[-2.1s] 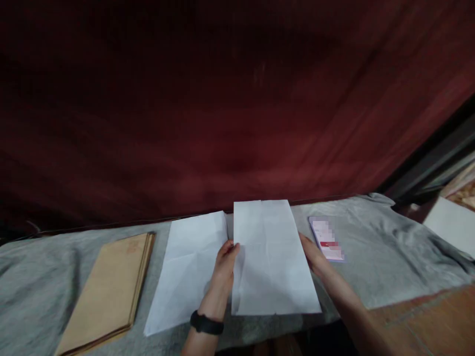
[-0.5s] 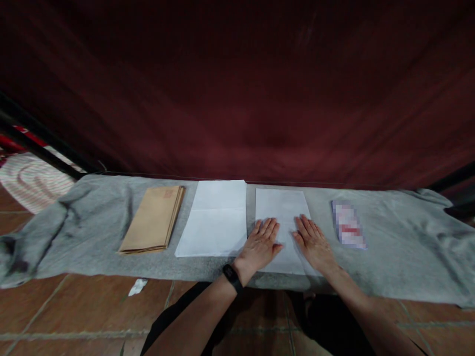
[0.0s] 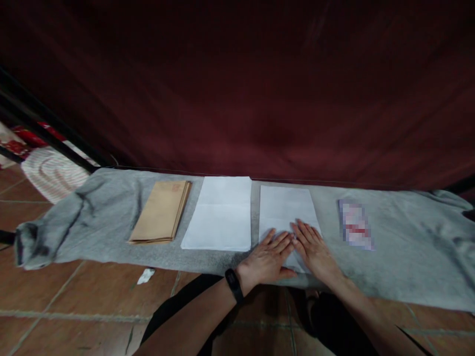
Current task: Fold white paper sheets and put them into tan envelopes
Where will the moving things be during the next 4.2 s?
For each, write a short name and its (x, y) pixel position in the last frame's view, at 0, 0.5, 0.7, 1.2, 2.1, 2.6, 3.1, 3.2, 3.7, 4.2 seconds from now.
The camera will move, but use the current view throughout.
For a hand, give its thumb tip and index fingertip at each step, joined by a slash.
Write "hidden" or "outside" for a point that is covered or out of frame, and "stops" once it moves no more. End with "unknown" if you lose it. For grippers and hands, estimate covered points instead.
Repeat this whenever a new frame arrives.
white paper sheet: (289, 227) (290, 229) (291, 229) (290, 227) (294, 219) (291, 210) stops
left hand: (297, 275)/(297, 244) (288, 275)/(292, 252) (282, 273)/(290, 255) (277, 258)/(285, 250) (269, 230)/(269, 234) (267, 208)/(265, 214) (264, 211)/(264, 213) (264, 210)/(264, 212) (264, 210)/(263, 207) (264, 211)/(263, 204)
right hand: (297, 243)/(293, 225) (308, 247)/(307, 227) (311, 248)/(308, 229) (335, 267)/(316, 251) (324, 242)/(320, 248) (319, 218)/(319, 227) (317, 217)/(318, 220) (317, 217)/(318, 219) (319, 215)/(319, 216) (292, 218)/(292, 206)

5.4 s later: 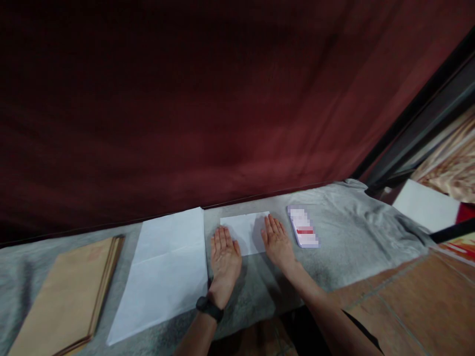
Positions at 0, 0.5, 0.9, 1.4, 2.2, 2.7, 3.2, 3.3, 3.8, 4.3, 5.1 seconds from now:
white paper sheet: (247, 234) (248, 234) (247, 235) (248, 235) (248, 234) (254, 237) (254, 237) (255, 235) (258, 218) (251, 237) (251, 242)
left hand: (235, 244)/(229, 228) (242, 244)/(242, 227) (233, 244)/(227, 230) (236, 249)/(234, 231) (229, 250)/(224, 236) (227, 247)/(216, 231) (232, 252)/(225, 240) (235, 253)/(227, 242) (237, 240)/(235, 233) (232, 253)/(220, 228) (253, 261)/(254, 242)
right hand: (263, 233)/(265, 219) (248, 232)/(248, 221) (259, 232)/(262, 218) (260, 235)/(261, 221) (263, 240)/(265, 225) (243, 263)/(244, 237) (247, 270)/(244, 243) (248, 270)/(244, 243) (267, 231)/(259, 222) (263, 248)/(261, 249) (257, 256)/(249, 242)

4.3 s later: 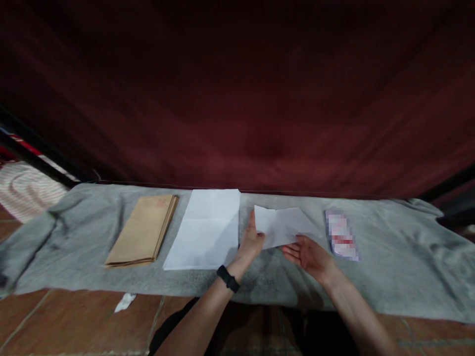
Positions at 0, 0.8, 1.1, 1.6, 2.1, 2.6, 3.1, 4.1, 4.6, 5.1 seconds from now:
left hand: (262, 235)/(255, 210) (280, 249)/(284, 232) (281, 252)/(280, 232) (281, 255)/(283, 237) (284, 255)/(283, 237) (283, 255)/(282, 235) (272, 240)/(273, 222) (263, 235)/(257, 221) (261, 232)/(261, 219) (273, 241)/(277, 225)
right hand: (294, 239)/(292, 240) (284, 246)/(278, 231) (283, 245)/(278, 231) (289, 243)/(286, 229) (277, 239)/(272, 226) (287, 236)/(282, 222) (289, 232)/(289, 219) (299, 230)/(303, 220) (305, 233)/(304, 229) (282, 231)/(280, 219)

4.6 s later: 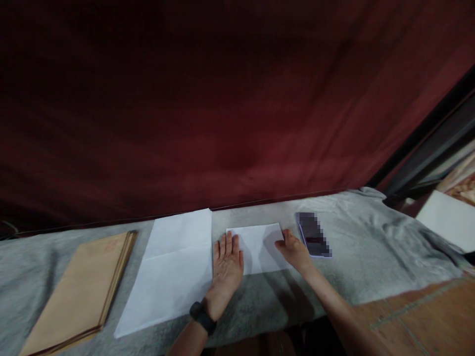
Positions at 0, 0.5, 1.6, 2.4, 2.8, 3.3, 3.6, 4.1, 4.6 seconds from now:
white paper sheet: (257, 249) (256, 248) (256, 250) (256, 249) (257, 249) (253, 250) (251, 237) (250, 247) (259, 243)
left hand: (238, 252)/(236, 237) (252, 259)/(254, 240) (252, 258)/(251, 240) (231, 246)/(228, 232) unknown
right hand: (282, 242)/(281, 237) (258, 246)/(256, 233) (262, 248)/(261, 233) (255, 257)/(254, 239) (257, 257)/(255, 240) (263, 255)/(259, 235) (259, 266)/(245, 250) (265, 260)/(257, 259) (276, 258)/(270, 255)

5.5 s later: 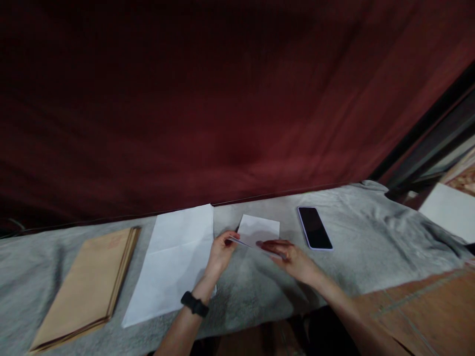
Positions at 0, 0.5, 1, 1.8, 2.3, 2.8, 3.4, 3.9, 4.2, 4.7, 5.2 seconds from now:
white paper sheet: (258, 235) (256, 243) (248, 247) stops
left hand: (239, 243)/(240, 240) (224, 229)/(231, 234) (228, 249)/(229, 230) (243, 246)/(250, 228) (254, 251)/(250, 235) (252, 250)/(250, 234) (246, 251)/(249, 237) (246, 251)/(248, 238) (246, 252)/(248, 238) (248, 258)/(252, 243) (260, 277)/(260, 259)
right hand: (272, 259)/(260, 251) (266, 265)/(253, 244) (266, 243)/(262, 230) (255, 253)/(251, 237) (262, 250)/(257, 233) (263, 245)/(263, 229) (262, 243)/(262, 228) (263, 243)/(262, 228) stops

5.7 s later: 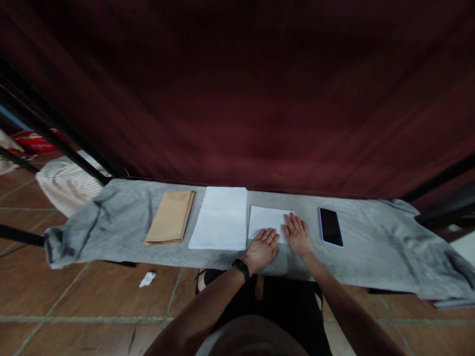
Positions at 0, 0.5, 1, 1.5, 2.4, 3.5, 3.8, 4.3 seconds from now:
right hand: (285, 229)/(286, 217) (285, 229)/(286, 217) (282, 231)/(282, 220) (274, 238)/(270, 228) (286, 244)/(288, 230) (284, 248)/(287, 233) (285, 245)/(286, 232) (274, 240)/(273, 228)

